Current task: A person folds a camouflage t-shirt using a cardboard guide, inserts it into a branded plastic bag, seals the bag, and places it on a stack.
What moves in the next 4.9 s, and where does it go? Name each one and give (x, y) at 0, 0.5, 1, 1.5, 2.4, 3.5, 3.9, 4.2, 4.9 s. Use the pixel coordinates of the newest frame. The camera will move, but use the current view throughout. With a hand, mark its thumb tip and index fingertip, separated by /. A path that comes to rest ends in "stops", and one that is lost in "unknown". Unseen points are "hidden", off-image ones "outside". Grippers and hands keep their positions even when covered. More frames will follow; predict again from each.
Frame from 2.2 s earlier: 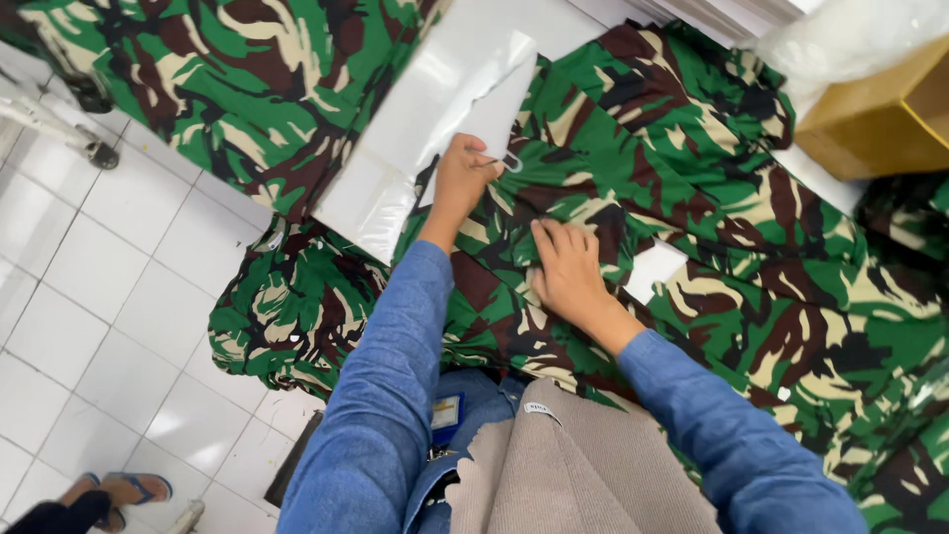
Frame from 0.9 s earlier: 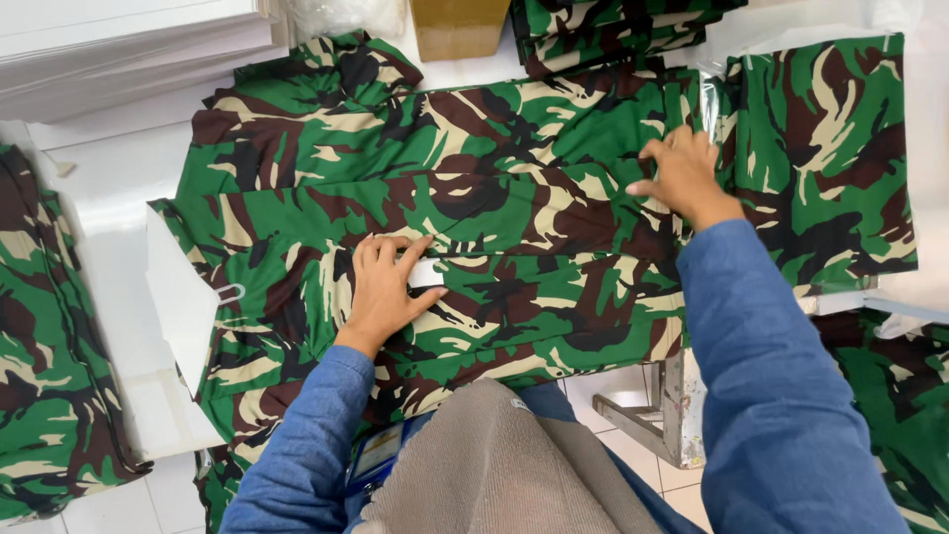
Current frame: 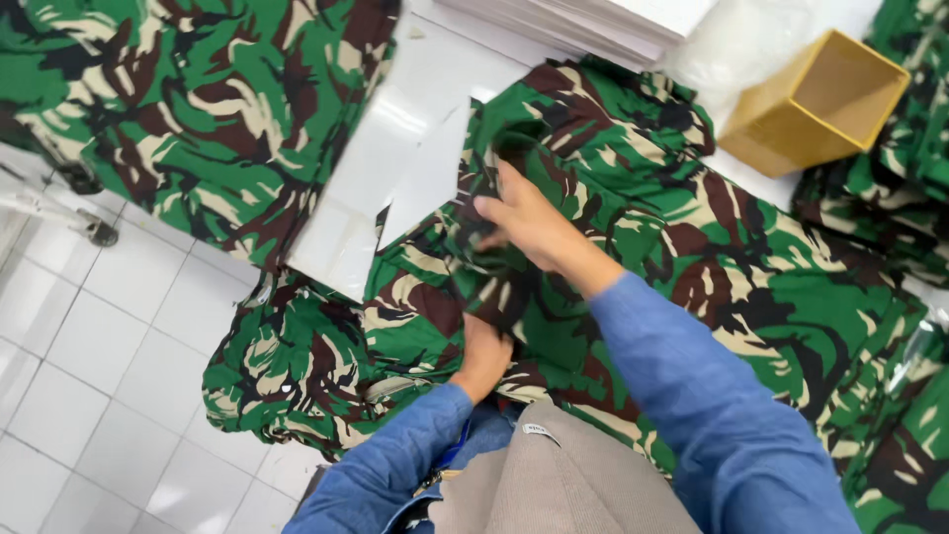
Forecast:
camouflage t-shirt: (497, 274) (497, 252) (588, 324) (584, 323) (588, 302) stops
white cardboard sheet: (427, 171) (522, 191) (612, 211) (606, 211) (575, 202) stops
small clear plastic clip: hidden hidden hidden hidden hidden (730, 99) (681, 219) (672, 214) (667, 215)
left hand: (524, 321)/(499, 286) (508, 315)/(488, 304) (537, 285)/(522, 270) (527, 220)/(527, 224) (663, 258)/(661, 219) (664, 235)/(663, 241) stops
right hand: (482, 217)/(500, 168) (546, 202)/(562, 176) (672, 315)/(685, 304) (672, 253)/(688, 254) (738, 78)/(725, 68) (730, 96)/(727, 106) (687, 227)/(689, 225) (677, 218)/(674, 216) (672, 217)/(671, 214)

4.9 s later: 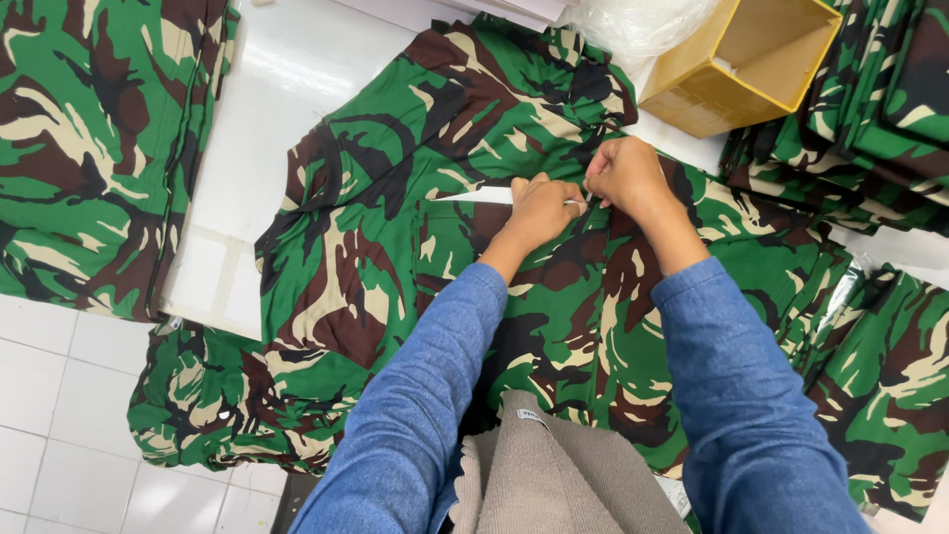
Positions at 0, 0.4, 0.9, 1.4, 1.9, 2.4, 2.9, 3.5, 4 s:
camouflage t-shirt: (519, 304) (525, 305) (519, 304) (494, 308) (493, 297) (487, 300) (505, 308) (813, 348) (907, 351)
white cardboard sheet: (485, 194) (488, 194) (465, 197) (499, 196) (470, 194) (546, 200) (508, 198) (848, 222) hidden
small clear plastic clip: hidden hidden hidden hidden (436, 180) (424, 197) (436, 207) (765, 258) hidden
left hand: (584, 215)/(586, 214) (584, 214)/(587, 213) (550, 221)/(551, 191) (433, 222)/(426, 214) (431, 215)/(435, 206) (430, 213)/(431, 208) (444, 278)/(418, 251) (777, 439)/(783, 392) (471, 205)/(467, 160)
right hand: (594, 195)/(592, 192) (592, 203)/(593, 200) (600, 143)/(597, 138) outside (447, 178)/(444, 173) (428, 198)/(424, 193) (537, 289)/(548, 255) (763, 471)/(790, 471) (881, 470)/(896, 468)

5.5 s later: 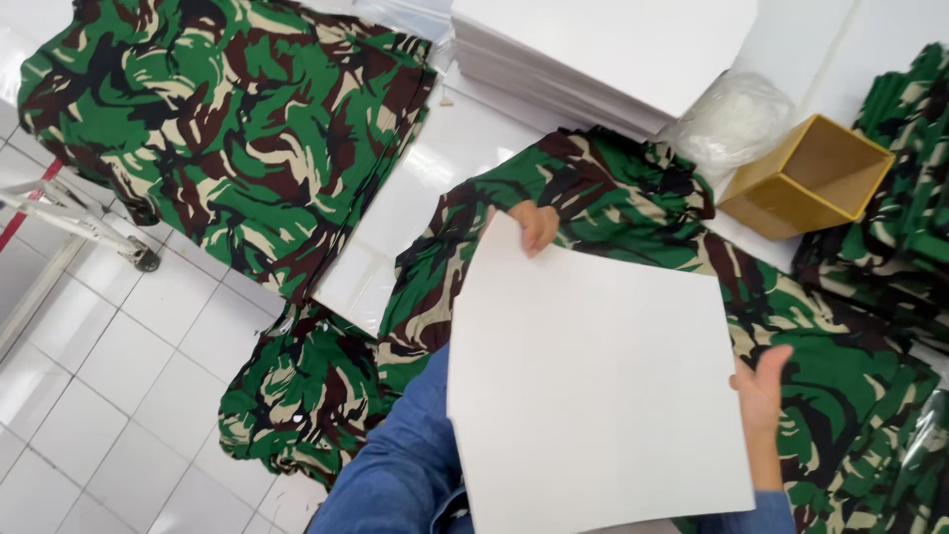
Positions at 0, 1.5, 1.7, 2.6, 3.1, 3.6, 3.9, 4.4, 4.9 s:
camouflage t-shirt: (652, 237) (594, 383) (606, 382) (554, 401) (628, 392) (632, 392) (606, 382) (588, 337) (586, 343)
white cardboard sheet: (596, 386) (554, 272) (547, 274) (532, 250) stops
left hand: (500, 244)/(529, 255) (399, 306)/(400, 299) (399, 298)/(401, 304) (483, 316)/(504, 284) (506, 273)/(486, 269) (508, 274)/(497, 252) (516, 280)/(499, 248) (498, 268)/(495, 232) (492, 281)/(520, 210)
right hand: (779, 355)/(699, 345) (603, 361)/(627, 354) (601, 364)/(641, 356) (543, 280)/(533, 272) (740, 532)/(730, 504) (812, 521)/(820, 524) (701, 414)/(709, 398) (555, 188)/(548, 180) (513, 165)/(519, 164)

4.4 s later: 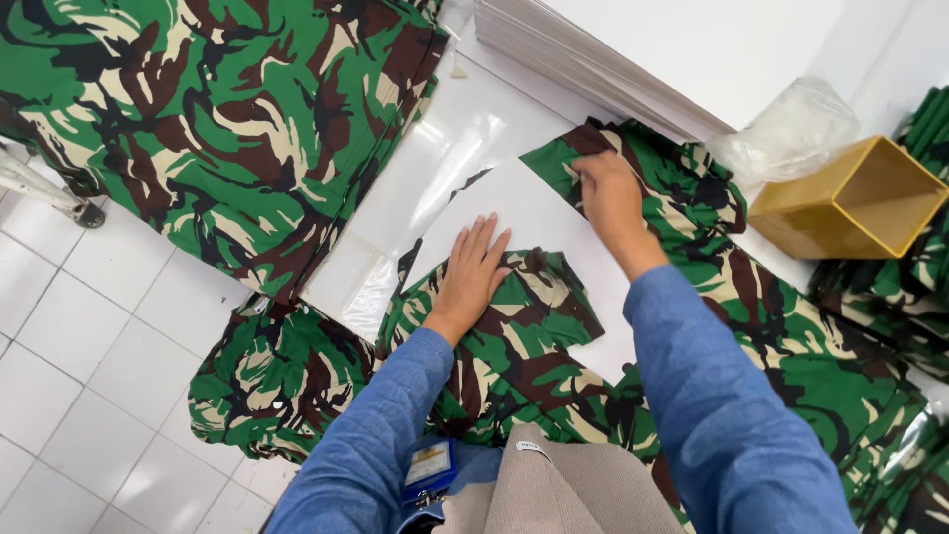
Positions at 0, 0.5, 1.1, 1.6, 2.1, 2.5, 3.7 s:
camouflage t-shirt: (615, 371) (614, 380) (602, 367) (597, 364) (624, 371) (604, 343) (615, 364)
white cardboard sheet: (526, 245) (526, 245) (526, 245) (526, 245) (526, 245) (526, 245) (477, 200)
left hand: (513, 279)/(514, 239) (506, 293)/(543, 218) (505, 294)/(542, 217) (505, 291)/(540, 214) (506, 291)/(537, 209) (503, 275)/(524, 206) (472, 252)/(466, 244)
right hand: (579, 191)/(572, 181) (535, 161)/(540, 158) (529, 139)/(534, 144) (533, 140)/(540, 139) (616, 181)/(611, 169) (469, 336)/(446, 312) (480, 281)/(484, 282)

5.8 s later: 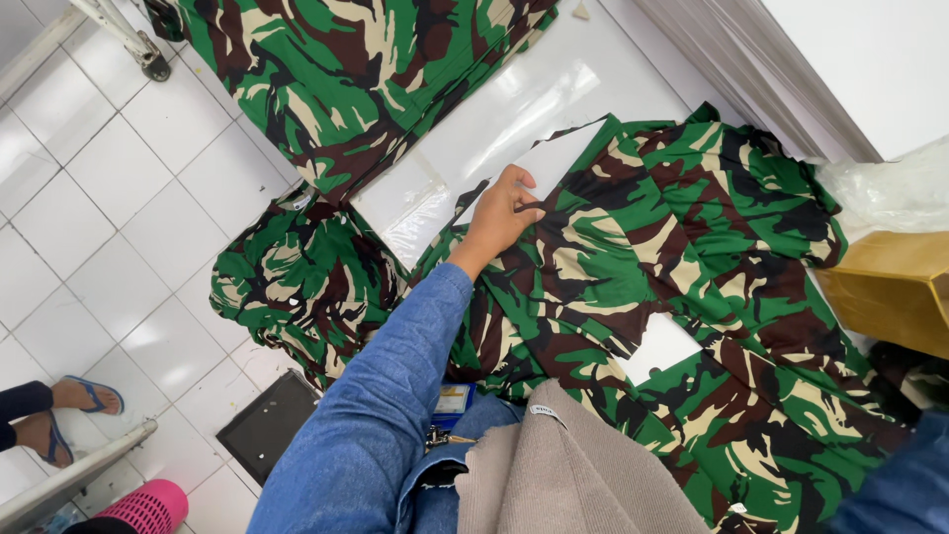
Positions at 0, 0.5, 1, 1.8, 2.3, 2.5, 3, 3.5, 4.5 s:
camouflage t-shirt: (652, 341) (652, 347) (655, 340) (622, 341) (607, 347) (632, 347) (661, 362) (663, 381) (670, 379)
white cardboard sheet: (556, 156) (559, 155) (560, 158) (558, 150) (559, 155) (581, 157) (563, 185) (563, 185) (570, 194)
white plastic U-shaped clip: hidden hidden hidden (549, 201) (554, 211) (567, 211) (559, 208) stops
left hand: (541, 224)/(535, 196) (545, 218)/(535, 196) (546, 224)/(539, 197) (545, 219)/(533, 188) (546, 220)/(536, 186) (552, 218)/(543, 185) (677, 339)/(715, 327) (660, 339)/(672, 348) (623, 115)/(606, 121)

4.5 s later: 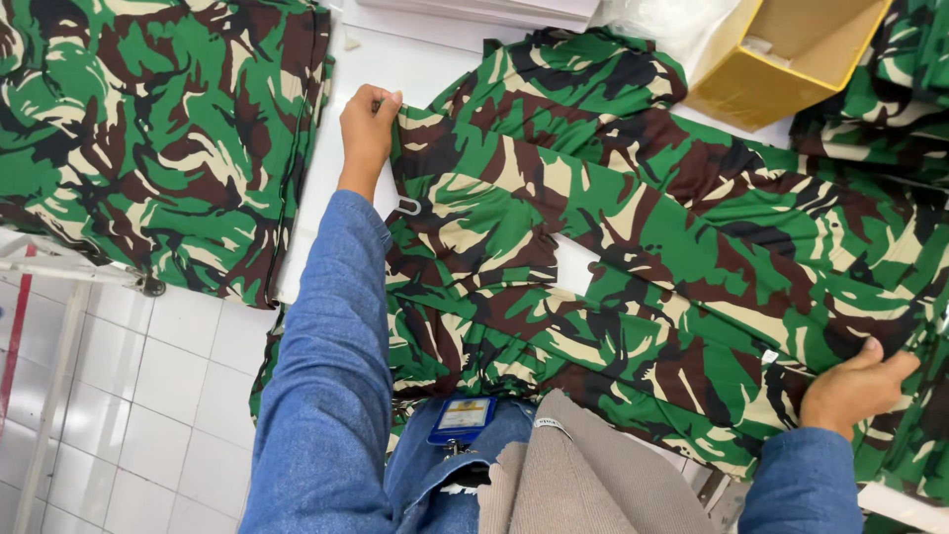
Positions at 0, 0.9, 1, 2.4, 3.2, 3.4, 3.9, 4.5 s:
camouflage t-shirt: (601, 282) (497, 256) (460, 269) (607, 292) (609, 281) (604, 289) (610, 293) (613, 283)
white cardboard sheet: (385, 185) (329, 196) (329, 196) (638, 171) (636, 159) (634, 163) (610, 163) (615, 154)
left hand: (402, 97)/(397, 110) (523, 302)/(524, 272) (490, 311)/(483, 284) (563, 201)/(555, 195) (622, 367)/(636, 320) (659, 317)/(664, 256) (688, 224)/(683, 194) (696, 215)/(695, 200)
right hand: (889, 343)/(890, 361) (520, 227)/(524, 165) (436, 200)/(433, 143) (712, 234)/(734, 234) (709, 217)/(713, 198) (702, 224)/(712, 191) (698, 216)/(710, 208) (708, 116)/(710, 107)

